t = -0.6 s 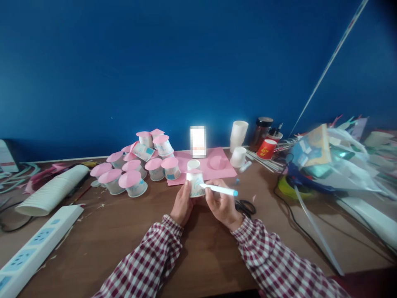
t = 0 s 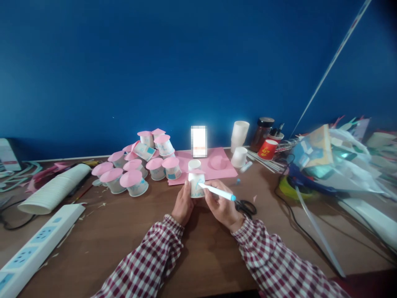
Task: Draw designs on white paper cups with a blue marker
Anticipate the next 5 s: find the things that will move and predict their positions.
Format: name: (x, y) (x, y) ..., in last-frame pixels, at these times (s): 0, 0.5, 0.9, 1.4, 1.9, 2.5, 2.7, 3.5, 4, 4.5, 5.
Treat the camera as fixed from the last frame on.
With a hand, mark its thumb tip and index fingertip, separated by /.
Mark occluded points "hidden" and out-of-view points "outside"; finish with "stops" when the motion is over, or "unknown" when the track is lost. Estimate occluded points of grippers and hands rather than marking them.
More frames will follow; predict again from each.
left hand: (189, 181)/(200, 182) (190, 182)/(199, 182) (189, 182)/(200, 181) (189, 182)/(200, 180) (192, 183)/(200, 181) (193, 183)/(200, 180) (193, 183)/(200, 180) (196, 185)/(200, 181) stops

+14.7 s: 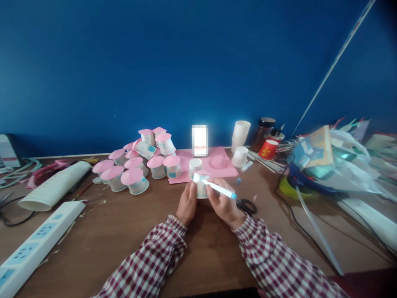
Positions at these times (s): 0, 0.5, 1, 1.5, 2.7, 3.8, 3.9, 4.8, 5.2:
white marker with blue end: (219, 189) (219, 189) (220, 188) (224, 185) (225, 184) (224, 184) (224, 184) (223, 184) (226, 183)

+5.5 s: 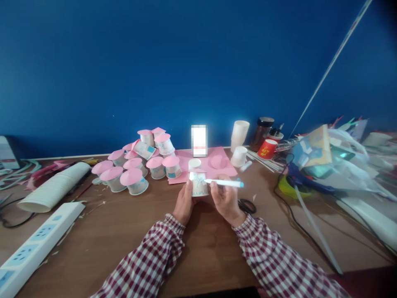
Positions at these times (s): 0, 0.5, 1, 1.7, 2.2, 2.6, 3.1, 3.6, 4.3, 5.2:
right hand: (213, 182)/(212, 182) (213, 183)/(211, 182) (212, 182)/(211, 182) (211, 183)/(210, 182) (212, 184)/(210, 183) (211, 184)/(209, 183) (211, 184)/(209, 183) (211, 184)/(209, 182) (210, 185)/(209, 184) (217, 178)/(214, 174)

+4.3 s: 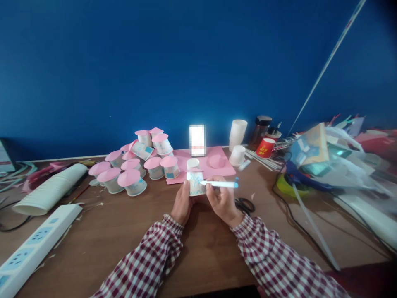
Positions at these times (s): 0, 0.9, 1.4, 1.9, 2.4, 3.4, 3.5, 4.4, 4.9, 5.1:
white paper cup with pink roof: (196, 184) (195, 183) (190, 179) (189, 182) (182, 182) (159, 187) (164, 189) (160, 191) (154, 186) (154, 186)
white marker with blue end: (220, 184) (224, 181) (214, 189) (217, 185) (213, 190) (211, 195) stops
left hand: (188, 180)/(200, 179) (184, 178)/(195, 175) (195, 185)/(192, 174) (199, 193)/(186, 176) (187, 192)/(182, 179) (166, 196)/(158, 185) (166, 198)/(158, 188) (181, 210)/(171, 195) (174, 206)/(163, 192) (176, 209)/(169, 198)
right hand: (208, 184)/(207, 184) (215, 178)/(212, 173) (208, 182)/(203, 176) (211, 181)/(208, 173) (208, 186)/(202, 178) (206, 188)/(199, 182) stops

